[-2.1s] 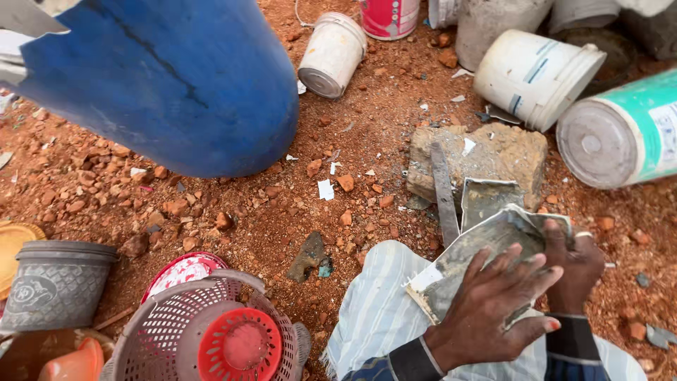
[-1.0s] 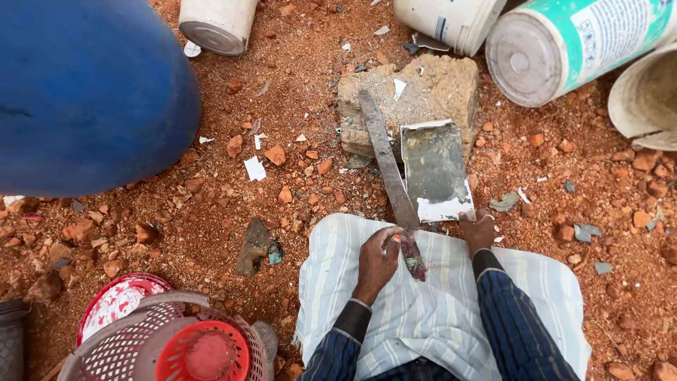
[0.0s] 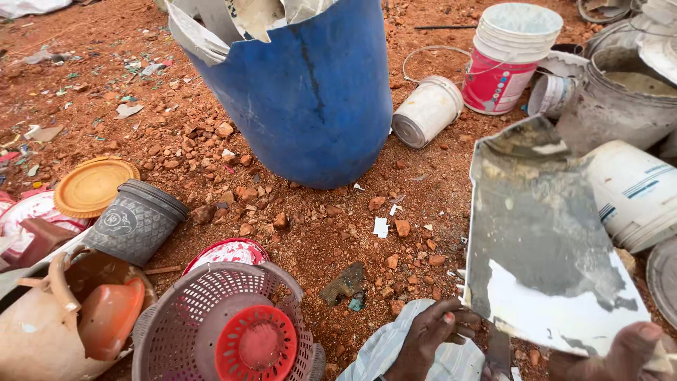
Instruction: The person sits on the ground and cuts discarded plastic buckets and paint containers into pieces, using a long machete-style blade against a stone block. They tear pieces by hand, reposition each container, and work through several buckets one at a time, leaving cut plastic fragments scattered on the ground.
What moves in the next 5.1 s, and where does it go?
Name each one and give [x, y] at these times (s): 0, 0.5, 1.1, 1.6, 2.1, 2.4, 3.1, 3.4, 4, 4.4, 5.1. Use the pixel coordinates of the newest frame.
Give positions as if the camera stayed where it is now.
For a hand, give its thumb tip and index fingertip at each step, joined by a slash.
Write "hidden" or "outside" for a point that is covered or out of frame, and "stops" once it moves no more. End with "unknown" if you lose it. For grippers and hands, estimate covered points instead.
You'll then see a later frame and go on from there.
long machete: [498, 352] [498, 352] [516, 318] outside [642, 230] [641, 240] [501, 311] [521, 355] [543, 371] [519, 343] [493, 339]
white bucket with blue print: [633, 196] [633, 196] [633, 196] [633, 196] [646, 181] [637, 173] [375, 227] [348, 251] [348, 251] [348, 251] [340, 240]
left hand: [445, 314]/[462, 307] [473, 350]/[477, 342] [481, 355]/[482, 343] [492, 365]/[492, 353] [481, 350]/[483, 343] [482, 352]/[484, 345] [434, 262]/[434, 245] [460, 294]/[466, 280] [487, 314]/[484, 305] [431, 234]/[424, 230] [347, 251]/[339, 248]
right hand: [657, 380]/outside [471, 241]/[474, 228] outside outside [650, 259]/[666, 273] [644, 293]/[646, 304] [570, 359]/[578, 351] outside outside outside outside

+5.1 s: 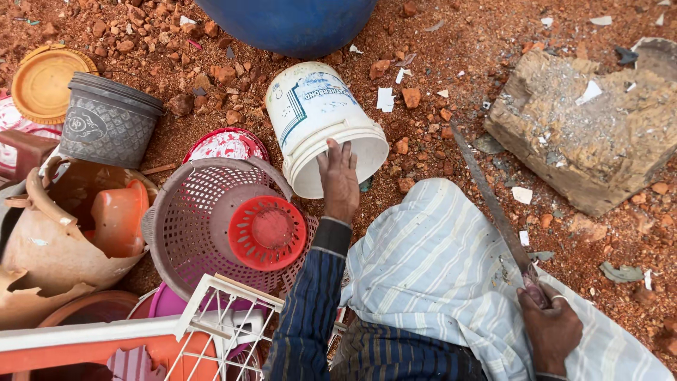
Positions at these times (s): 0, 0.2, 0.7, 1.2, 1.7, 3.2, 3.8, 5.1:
long machete: [499, 217] [500, 221] [497, 229] [512, 232] [662, 194] [600, 153] [667, 111] outside
white bucket with blue print: [324, 127] [324, 116] [358, 154] [357, 119] stops
round off-white plastic fragment: hidden [339, 103] [370, 144] [348, 105] [581, 62] [608, 44] outside [559, 149]
left hand: [331, 143]/[325, 136] [296, 75]/[304, 73] [372, 174]/[383, 126] [379, 125]/[384, 120] [544, 76]/[567, 51] [588, 103]/[584, 86] [639, 120]/[642, 111] [559, 164]/[559, 153]
right hand: [523, 290]/[542, 286] [518, 294]/[540, 292] [516, 295]/[537, 289] [526, 304]/[545, 302] [571, 305]/[576, 305] [582, 206]/[582, 219] [591, 222]/[582, 236] [638, 226]/[624, 229]

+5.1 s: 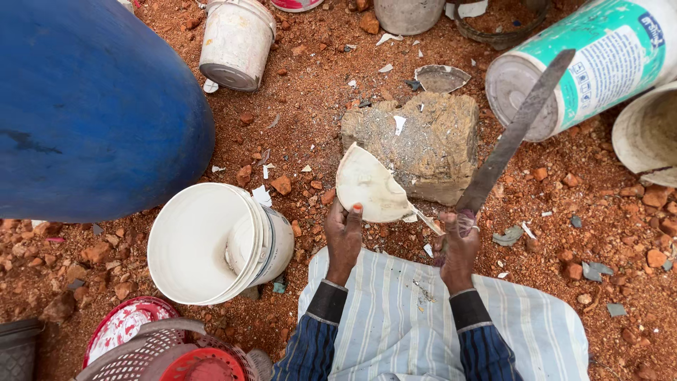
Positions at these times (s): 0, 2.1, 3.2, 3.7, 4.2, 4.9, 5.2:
long machete: [507, 146] [416, 180] outside [434, 205] [487, 226] outside [413, 197]
white bucket with blue print: [217, 243] [217, 243] [373, 71] [368, 71] [378, 98] [381, 68] [382, 71]
left hand: [361, 206]/[361, 195] outside [358, 111]/[365, 90] [372, 100]/[362, 90] [312, 120]/[326, 111] [368, 99]/[381, 91] [376, 119]/[375, 86]
right hand: [446, 215]/[447, 218] [412, 264]/[412, 269] [582, 255]/[547, 236] [447, 275]/[457, 290] [469, 316]/[466, 313] [655, 286]/[593, 255] [419, 241]/[416, 247]

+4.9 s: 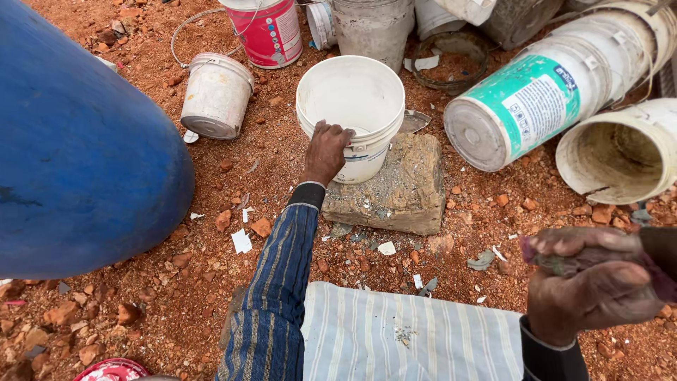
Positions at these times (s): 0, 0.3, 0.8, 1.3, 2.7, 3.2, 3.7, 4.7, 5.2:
long machete: [656, 254] [391, 230] [430, 229] [544, 192] [336, 195] stops
white bucket with blue print: [351, 116] [353, 118] [336, 120] [293, 140] [269, 182] [296, 189] [290, 201] [199, 220] [174, 171]
curved white bucket half: hidden hidden hidden hidden [397, 254] [516, 290] [446, 242] [260, 237] [245, 210]
left hand: [342, 143]/[353, 136] [350, 160]/[347, 131] [303, 132]/[281, 122] [262, 155]/[246, 156] [292, 263]/[291, 253] [279, 233]/[284, 231] [321, 187]/[320, 185] [241, 284]/[234, 287] [236, 270]/[223, 252]
right hand: [590, 282]/[543, 263] [401, 272]/[399, 278] [454, 318]/[462, 320] [552, 216]/[507, 200] [421, 283]/[426, 262] [533, 302]/[551, 288] [469, 295]/[487, 280] [295, 233]/[308, 230] [286, 226]/[310, 211]

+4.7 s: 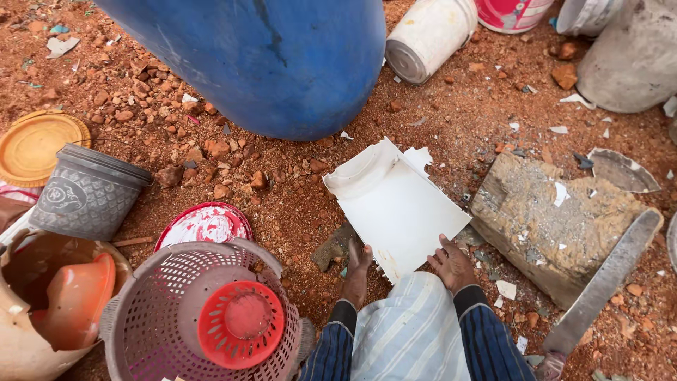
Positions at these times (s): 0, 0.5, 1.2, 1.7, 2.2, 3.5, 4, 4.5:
long machete: [600, 291] [600, 291] [600, 291] [602, 306] [542, 54] hidden hidden [666, 271]
white bucket with blue print: [365, 167] [387, 114] hidden hidden hidden hidden hidden hidden
curved white bucket half: [402, 215] [420, 189] hidden hidden hidden hidden hidden hidden
small white bucket with pink interior: [431, 36] [431, 36] [431, 36] [431, 36] [431, 36] [431, 36] [431, 36] [447, 120]
flat dark cement flake: [334, 247] [334, 247] [334, 247] [334, 247] [334, 247] [334, 247] [263, 189] [260, 197]
small teal paint chip: [348, 275] [348, 275] [348, 275] [348, 275] [348, 275] [348, 275] [252, 209] [244, 215]
left hand: [366, 249]/[351, 241] [380, 241]/[376, 214] outside [464, 328]/[476, 317] [396, 271]/[379, 238] [400, 257]/[404, 235] [316, 212]/[309, 208] [458, 122]/[445, 116]
right hand: [439, 236]/[445, 236] [454, 232]/[477, 228] [533, 77]/[542, 35] [536, 365]/outside [549, 128]/[551, 128] unknown

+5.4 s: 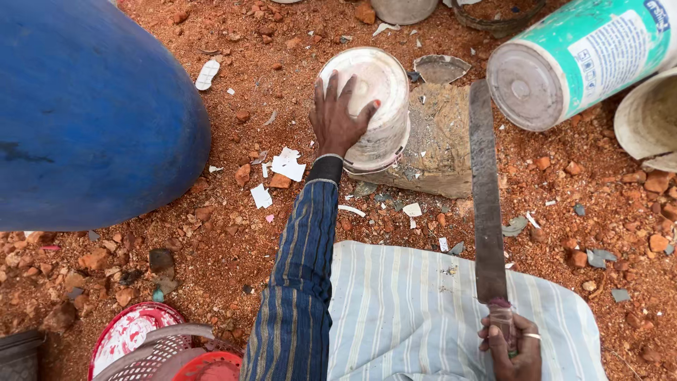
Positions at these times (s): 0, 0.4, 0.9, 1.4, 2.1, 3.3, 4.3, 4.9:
long machete: [489, 217] [454, 220] [439, 209] [458, 169] [434, 200] [481, 184] [412, 190] [412, 190]
small white bucket with pink interior: [365, 106] [362, 95] [337, 99] [343, 97] [342, 97] [350, 94] [388, 119] [380, 121]
left hand: [370, 105]/[348, 80] [333, 76]/[323, 56] [336, 111]/[320, 88] [345, 112]/[334, 88] [340, 112]/[328, 90] [341, 115]/[333, 89] [379, 185]/[381, 176] [304, 157]/[306, 156]
right hand: [492, 325]/[501, 312] [483, 313]/[472, 312] [467, 290]/[457, 296] [470, 279]/[474, 287] [473, 274]/[476, 281] [507, 279]/[510, 287] [355, 104]/[372, 61] [338, 116]/[341, 77]

